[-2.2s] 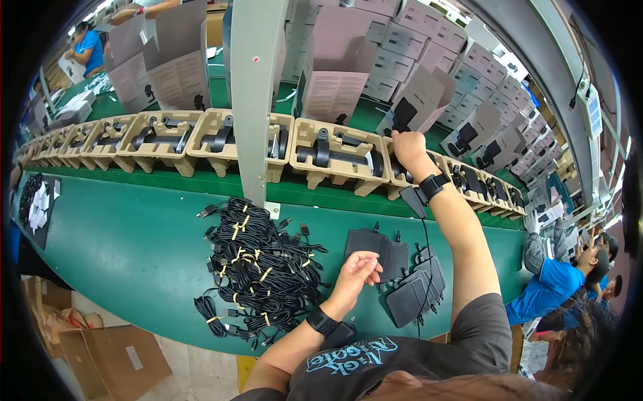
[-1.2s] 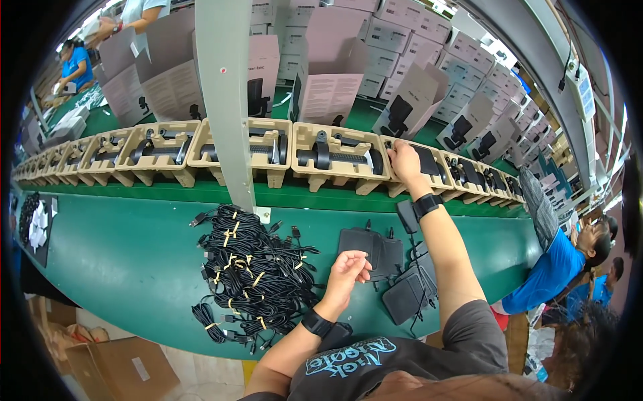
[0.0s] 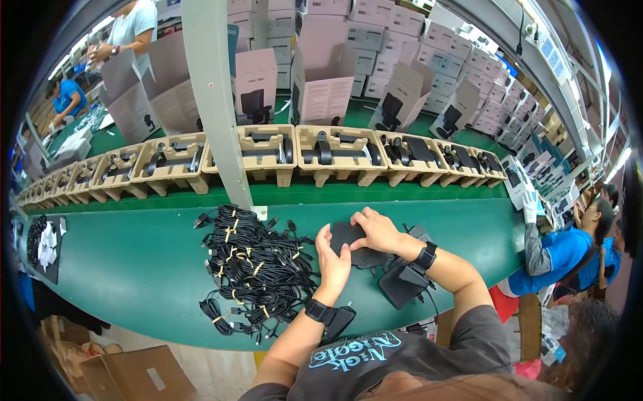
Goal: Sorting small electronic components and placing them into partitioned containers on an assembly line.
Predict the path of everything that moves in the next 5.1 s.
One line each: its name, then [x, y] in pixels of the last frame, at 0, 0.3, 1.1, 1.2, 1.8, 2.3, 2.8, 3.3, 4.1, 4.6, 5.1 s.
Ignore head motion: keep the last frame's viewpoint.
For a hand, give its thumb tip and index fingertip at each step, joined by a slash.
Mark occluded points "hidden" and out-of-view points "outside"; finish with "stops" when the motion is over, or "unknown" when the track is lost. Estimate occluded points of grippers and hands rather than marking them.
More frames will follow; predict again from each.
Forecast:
black rectangular pad: [347, 238] [343, 233] [336, 235] [333, 229] [348, 165] [354, 139] [342, 142] stops
bundled black USB cable: hidden hidden hidden hidden hidden hidden hidden [199, 222] [214, 241] [263, 219] [260, 198]
left hand: [346, 246]/[328, 226] [340, 245]/[331, 231] [330, 249]/[324, 237] [327, 243]/[321, 231] [329, 246]/[319, 232] [327, 247]/[324, 238] [320, 244]/[320, 239] [316, 247]/[319, 245] [319, 249]/[318, 242] [287, 240]/[298, 242] [281, 243]/[283, 235]
right hand: [355, 251]/[357, 219] [351, 244]/[352, 218] [390, 151]/[380, 137] [391, 148]/[383, 136] [357, 161]/[364, 151] [360, 139]/[367, 124] [246, 211]/[243, 197] [218, 229]/[215, 213] [242, 244]/[243, 224] [297, 224]/[295, 214] [302, 204]/[300, 184]

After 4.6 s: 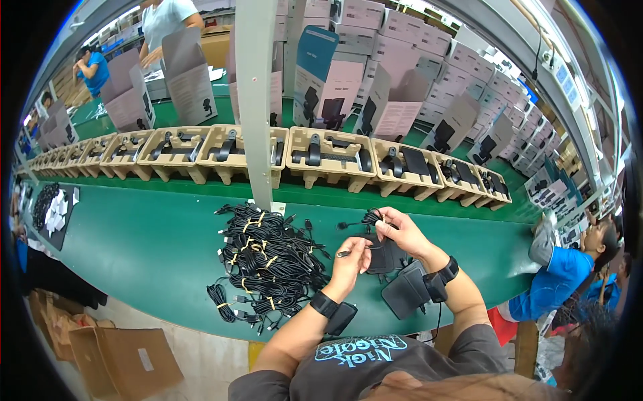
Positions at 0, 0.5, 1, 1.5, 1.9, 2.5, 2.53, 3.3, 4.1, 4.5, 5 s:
bundled black USB cable: [373, 218] [384, 201] [394, 144] [385, 143] [388, 146] [387, 151] [388, 151] [390, 159] stops
black rectangular pad: [381, 257] [381, 257] [381, 257] [381, 257] [381, 257] [381, 257] [381, 257] [329, 253] [361, 140] [355, 148] [333, 145]
left hand: [363, 240]/[370, 243] [357, 242]/[357, 235] [362, 253]/[360, 245] unknown
right hand: [378, 226]/[374, 218] [385, 209]/[387, 191] [396, 149]/[399, 144] [379, 148]/[390, 148] [386, 149]/[394, 148] [383, 152]/[389, 150] [384, 153]/[390, 151] [334, 263]/[325, 220] [364, 137]/[371, 131] [355, 145]/[369, 134] [248, 195]/[251, 188]

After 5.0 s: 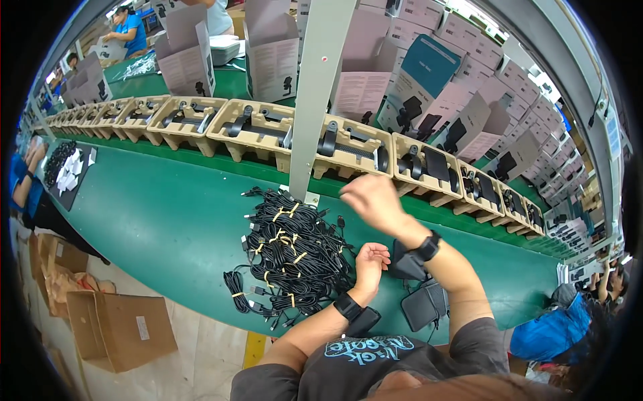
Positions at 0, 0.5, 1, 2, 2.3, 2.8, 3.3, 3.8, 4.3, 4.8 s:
bundled black USB cable: [313, 213] [309, 202] [380, 227] [412, 157] [412, 154] [408, 151] [402, 151] stops
black rectangular pad: [404, 263] [404, 263] [404, 263] [404, 263] [404, 263] [404, 263] [404, 263] [404, 263] [404, 263] [356, 253]
left hand: [384, 255]/[387, 248] [379, 247]/[380, 241] [371, 237]/[378, 240] [374, 253]/[375, 247] [371, 254]/[372, 247] [367, 255]/[368, 248] [359, 255]/[362, 246] [352, 254]/[355, 246] [337, 246]/[340, 237] [330, 249]/[333, 238]
right hand: [352, 197]/[353, 189] [317, 210]/[325, 199] [382, 231]/[382, 222] [413, 168]/[417, 158] [411, 158]/[423, 150] [410, 143]/[421, 148] [402, 157]/[403, 145] [406, 160]/[406, 158] [400, 172]/[403, 161] [341, 253]/[357, 223]

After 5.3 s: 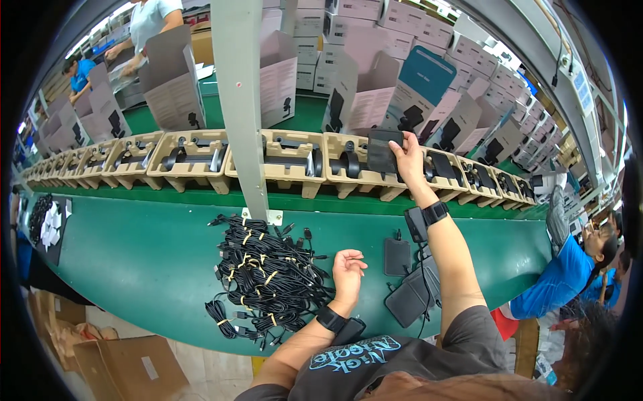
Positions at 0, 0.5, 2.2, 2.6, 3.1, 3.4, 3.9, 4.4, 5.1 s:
black rectangular pad: [385, 150] [370, 156] [377, 156] stops
bundled black USB cable: hidden hidden [252, 236] [323, 199] [318, 201] [337, 175] [342, 182] [298, 225] [345, 152]
bundled black USB cable: hidden hidden [281, 252] [332, 247] [321, 241] [309, 246] [338, 258] [312, 262] [309, 263]
left hand: [357, 263]/[358, 253] [356, 263]/[357, 250] [346, 253]/[341, 241] [339, 255]/[341, 239] [324, 254]/[339, 242] [330, 255]/[334, 255] [341, 279]/[335, 266] [283, 239]/[294, 245] [298, 255]/[300, 247]
right hand: [392, 142]/[400, 132] [370, 158]/[377, 152] [266, 240]/[267, 234] [328, 205]/[320, 203] [321, 212]/[319, 197] [339, 185]/[337, 174] [353, 180]/[338, 181] [300, 231]/[300, 225] [352, 162]/[357, 149]

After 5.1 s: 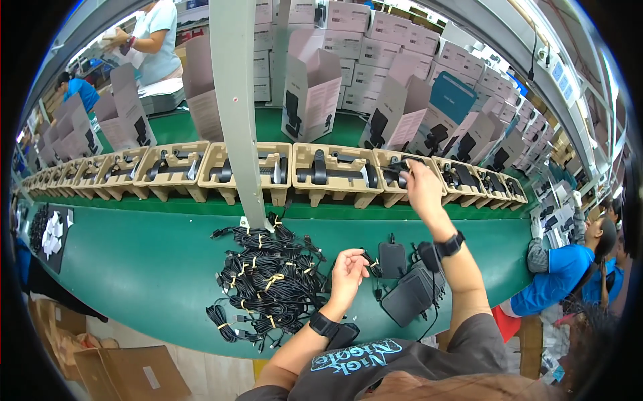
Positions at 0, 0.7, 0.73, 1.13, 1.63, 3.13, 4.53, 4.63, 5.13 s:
bundled black USB cable: [400, 167] [392, 154] [392, 154] [387, 160] [382, 156] [391, 167] stops
bundled black USB cable: [371, 265] [362, 265] [362, 265] [357, 265] [352, 267] [311, 270] [287, 269] [280, 265] [303, 282]
black rectangular pad: [392, 260] [392, 260] [392, 260] [392, 260] [392, 260] [366, 253] [348, 239] [337, 223] [372, 153]
left hand: [362, 259]/[362, 251] [355, 264]/[357, 259] [355, 264]/[357, 259] [350, 265]/[352, 260] [344, 267]/[346, 263] [322, 275]/[319, 265] [284, 257]/[286, 248] [276, 262]/[281, 253] [299, 288]/[297, 277]
right hand: [405, 175]/[408, 165] [397, 160]/[398, 159] [395, 161]/[396, 160] [386, 166]/[392, 158] [381, 157]/[390, 157] [337, 232]/[347, 222] [337, 233]/[344, 226] [337, 218]/[344, 212] [382, 156]/[383, 155]

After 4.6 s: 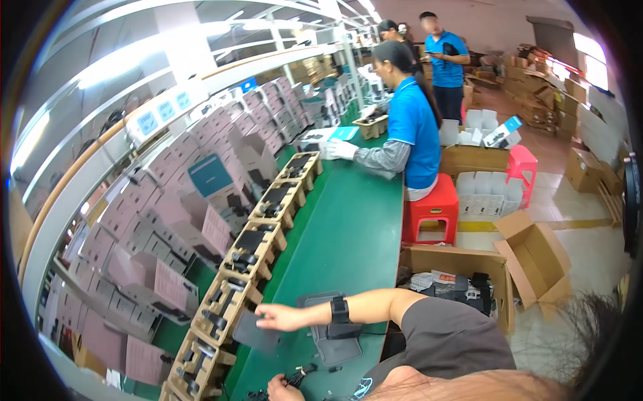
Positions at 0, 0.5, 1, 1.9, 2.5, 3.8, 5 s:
bundled black USB cable: [296, 377] [308, 369] [304, 366] [263, 361] [297, 398] [220, 311] [214, 308]
black rectangular pad: [257, 332] [224, 275] [228, 282] [225, 293] stops
left hand: [289, 380]/[283, 373] [312, 374]/[302, 372] [308, 371]/[299, 371] [274, 387]/[262, 383] [284, 385]/[299, 382] [300, 395]/[296, 390] outside
right hand: [262, 325]/[261, 316] [232, 265]/[231, 263] [230, 273]/[231, 264] [264, 361]/[259, 358] [287, 395]/[269, 395] [212, 308]/[221, 300] [216, 310]/[213, 302]

